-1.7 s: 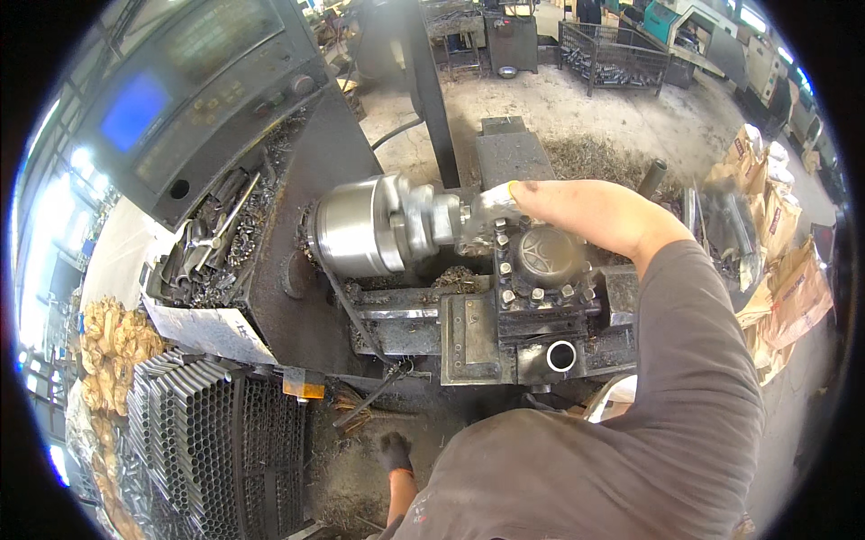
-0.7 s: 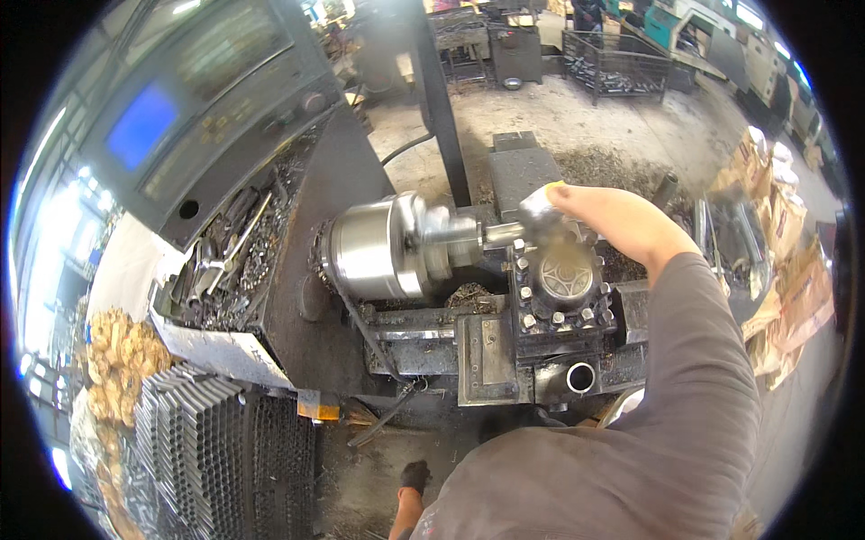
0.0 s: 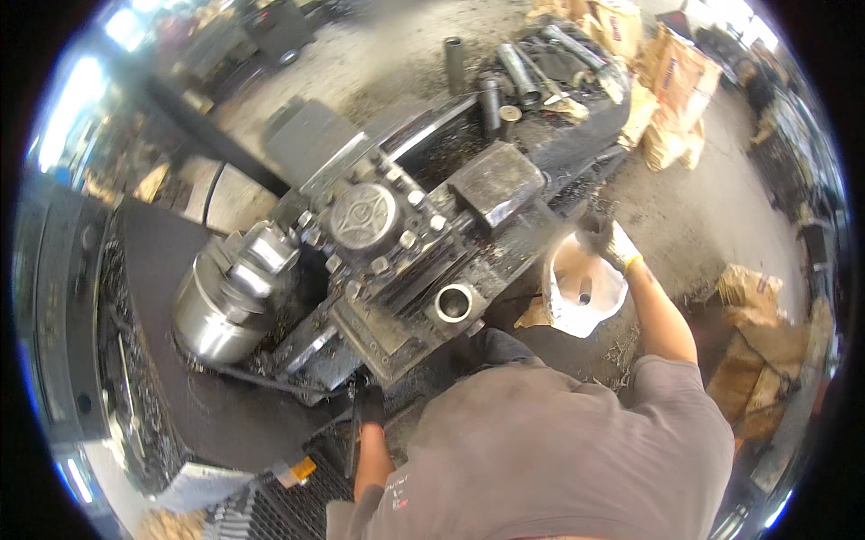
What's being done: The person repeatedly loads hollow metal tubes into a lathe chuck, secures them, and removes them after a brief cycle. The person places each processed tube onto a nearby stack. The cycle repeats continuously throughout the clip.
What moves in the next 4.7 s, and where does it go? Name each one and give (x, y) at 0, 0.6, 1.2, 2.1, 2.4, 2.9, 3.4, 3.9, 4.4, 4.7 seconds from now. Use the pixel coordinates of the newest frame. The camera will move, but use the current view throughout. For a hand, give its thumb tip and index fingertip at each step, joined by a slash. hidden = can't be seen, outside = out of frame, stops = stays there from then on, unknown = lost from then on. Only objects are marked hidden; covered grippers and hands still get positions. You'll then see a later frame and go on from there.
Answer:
hollow steel tube: (456, 308) (325, 238) (313, 218) (266, 256) (266, 256) hidden hidden hidden hidden hidden
left hand: (378, 388)/(379, 384) (414, 430)/(412, 431) (318, 491)/(322, 476) (137, 343)/(98, 342) (114, 289)/(80, 284) (471, 498)/(476, 499) (570, 496)/(573, 491) outside outside outside
right hand: (576, 240)/(575, 227) (367, 193)/(343, 182) (352, 199)/(344, 196) (586, 166)/(591, 154) (589, 283)/(590, 279) (491, 316)/(492, 311) (386, 511)/(386, 510) outside outside outside

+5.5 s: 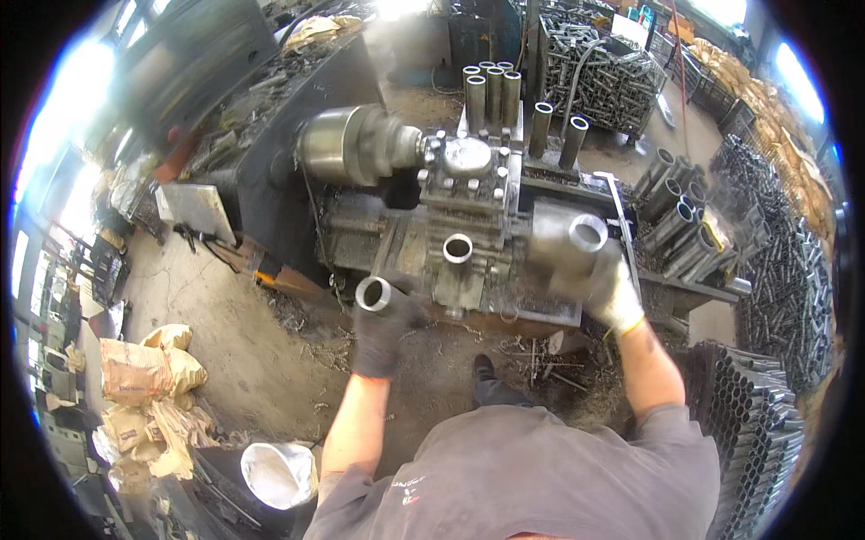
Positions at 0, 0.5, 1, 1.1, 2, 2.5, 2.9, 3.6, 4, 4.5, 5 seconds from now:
hollow steel tube: (383, 302) (397, 236) (397, 234) (397, 234) (397, 234) (397, 234) (397, 234) (377, 203) (445, 120) (430, 152) (423, 141)
hollow steel tube: (581, 252) (497, 114) (495, 106) stops
hollow steel tube: (419, 146) (419, 146) (419, 146) (419, 146) (419, 146) (422, 144) (434, 155) (449, 106) (474, 142) (495, 172) (508, 157)
left hand: (427, 305)/(418, 287) (423, 260)/(416, 244) (263, 304)/(264, 307) (262, 300)/(260, 302) (342, 386)/(339, 383) (350, 361)/(353, 365) (350, 350)/(354, 354) (395, 211)/(392, 197) (371, 195)/(371, 188) (246, 305)/(259, 309) (236, 277)/(228, 281)
right hand: (559, 277)/(560, 249) (487, 124)/(501, 111) (454, 160)/(462, 152) (458, 184)/(450, 182) (484, 149)/(486, 147) (435, 164)/(440, 165) (458, 169)/(460, 168) (452, 146)/(447, 123) (471, 146)/(488, 133) (441, 166)/(441, 152) (529, 174)/(532, 164)

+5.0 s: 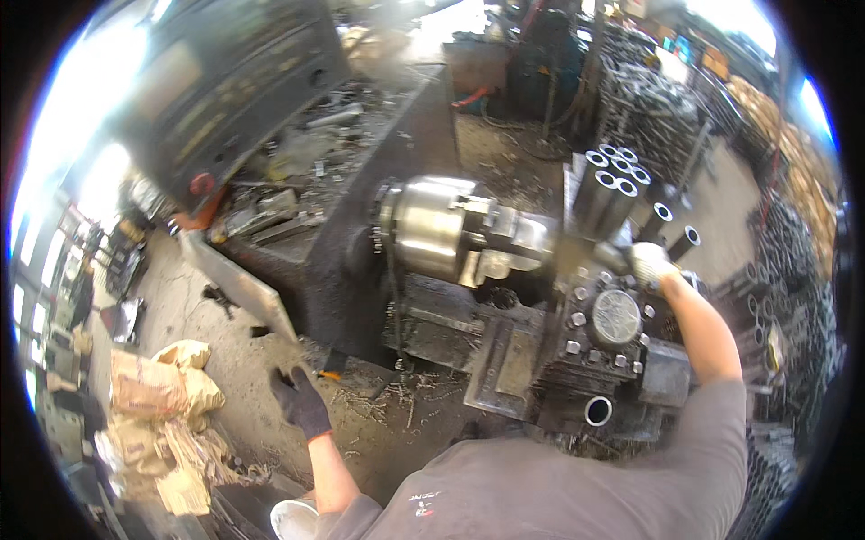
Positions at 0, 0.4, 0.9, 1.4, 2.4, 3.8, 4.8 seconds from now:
hollow steel tube: (615, 258) (731, 266) (518, 483) (445, 516) outside stops
left hand: (290, 365)/(278, 365) (261, 157)/(235, 139) (481, 479)/(469, 463) outside outside outside outside
right hand: (628, 275)/(631, 262) (719, 269)/(720, 259) (511, 494)/(501, 481) (456, 517)/(446, 503) outside unknown

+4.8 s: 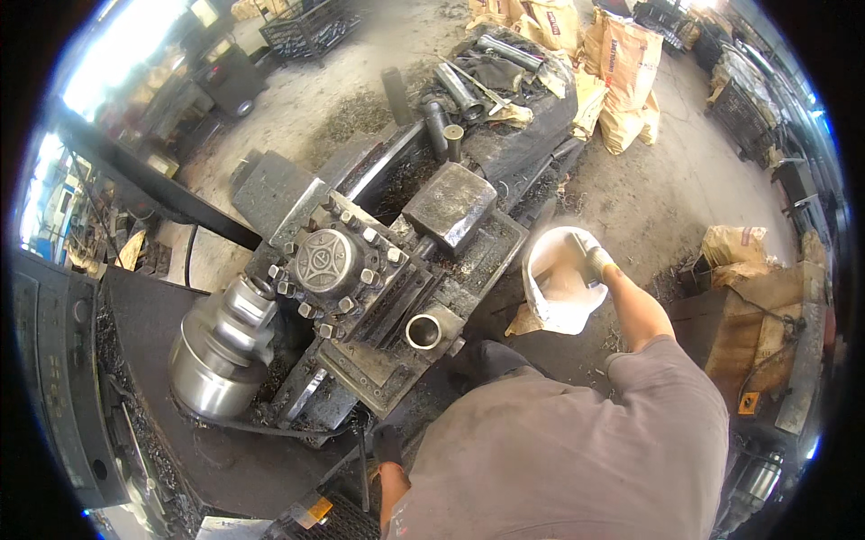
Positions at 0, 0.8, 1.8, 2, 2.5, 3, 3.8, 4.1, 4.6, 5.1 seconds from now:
hollow steel tube: (431, 329) (260, 255) (235, 321) (240, 309) (240, 309) (240, 309) hidden hidden hidden hidden
left hand: (394, 424)/(394, 423) (438, 452)/(436, 454) (335, 518)/(338, 511) (332, 521)/(336, 515) (121, 382)/(87, 383) (351, 439)/(338, 440) (579, 473)/(581, 471) (538, 527)/(542, 520) (523, 536)/(529, 529) outside/(547, 533)
right hand: (566, 245)/(568, 234) (313, 229)/(283, 218) (265, 286)/(243, 267) (272, 255)/(247, 227) (408, 201)/(370, 192) (419, 391)/(394, 402) outside outside outside outside

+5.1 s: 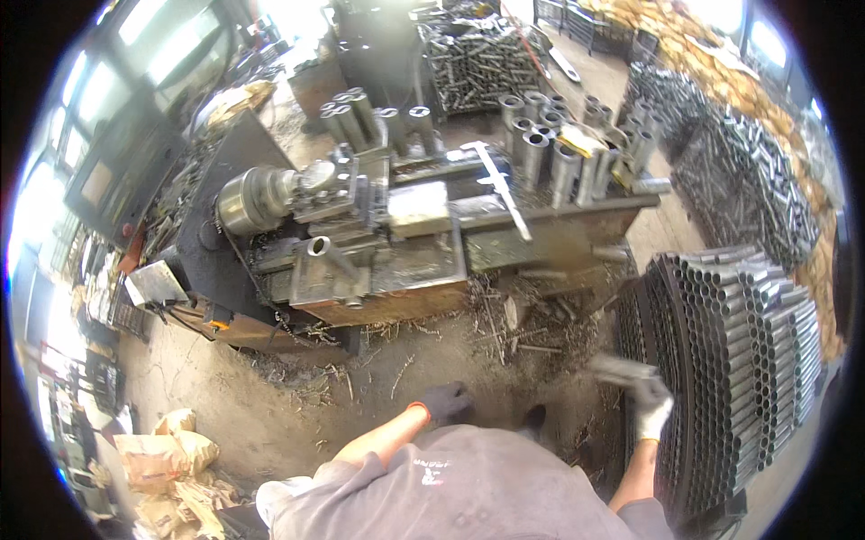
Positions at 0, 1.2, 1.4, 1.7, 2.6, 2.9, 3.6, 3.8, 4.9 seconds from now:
hollow steel tube: hidden (297, 182) (297, 182) (297, 182) (297, 182) (297, 182) (310, 182) (326, 183) hidden
hollow steel tube: (622, 374) (288, 246) (288, 246) (288, 246) (288, 246) (288, 246) (288, 246) (288, 246) (292, 155)
hollow steel tube: (627, 364) (369, 127) (374, 126) (383, 123) (362, 121) stops
left hand: (471, 398)/(466, 389) (293, 298)/(285, 289) (250, 332)/(256, 330) (221, 344)/(227, 345) (279, 369)/(282, 370) (288, 369)/(290, 371) (295, 210)/(284, 185) (315, 191)/(309, 171) (267, 228)/(271, 225)
right hand: (639, 385)/(638, 386) (366, 122)/(358, 105) (374, 120)/(365, 108) (383, 115)/(371, 104) (319, 176)/(313, 176) (297, 117)/(297, 106) (328, 193)/(335, 192) (342, 191)/(346, 188) (324, 166)/(329, 152)

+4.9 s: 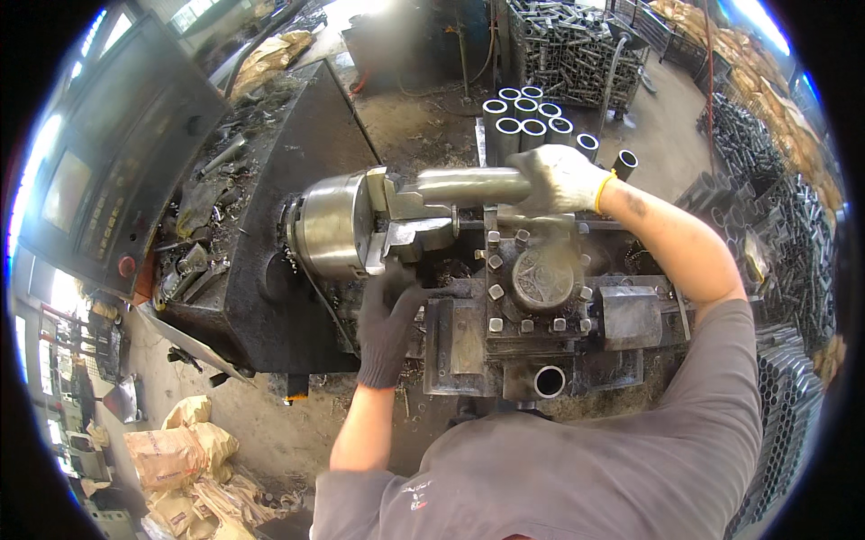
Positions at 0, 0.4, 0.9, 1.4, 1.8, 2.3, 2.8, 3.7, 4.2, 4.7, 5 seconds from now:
hollow steel tube: hidden hidden (532, 219) (586, 162) (668, 322) (446, 470) outside outside stops
hollow steel tube: (473, 186) (494, 222) (441, 215) (443, 231) (443, 231) (443, 231) hidden hidden hidden hidden hidden
left hand: (403, 296)/(401, 282) (284, 403)/(301, 408) (284, 400)/(296, 408) (180, 288)/(152, 276) (248, 291)/(210, 260) (424, 492)/(414, 492) outside outside outside (546, 522)/(549, 519) outside
right hand: (516, 214)/(521, 188) (530, 235)/(527, 222) (472, 222)/(453, 191) (593, 187)/(594, 166) (646, 343)/(639, 294) (454, 488)/(434, 471) outside outside outside outside outside

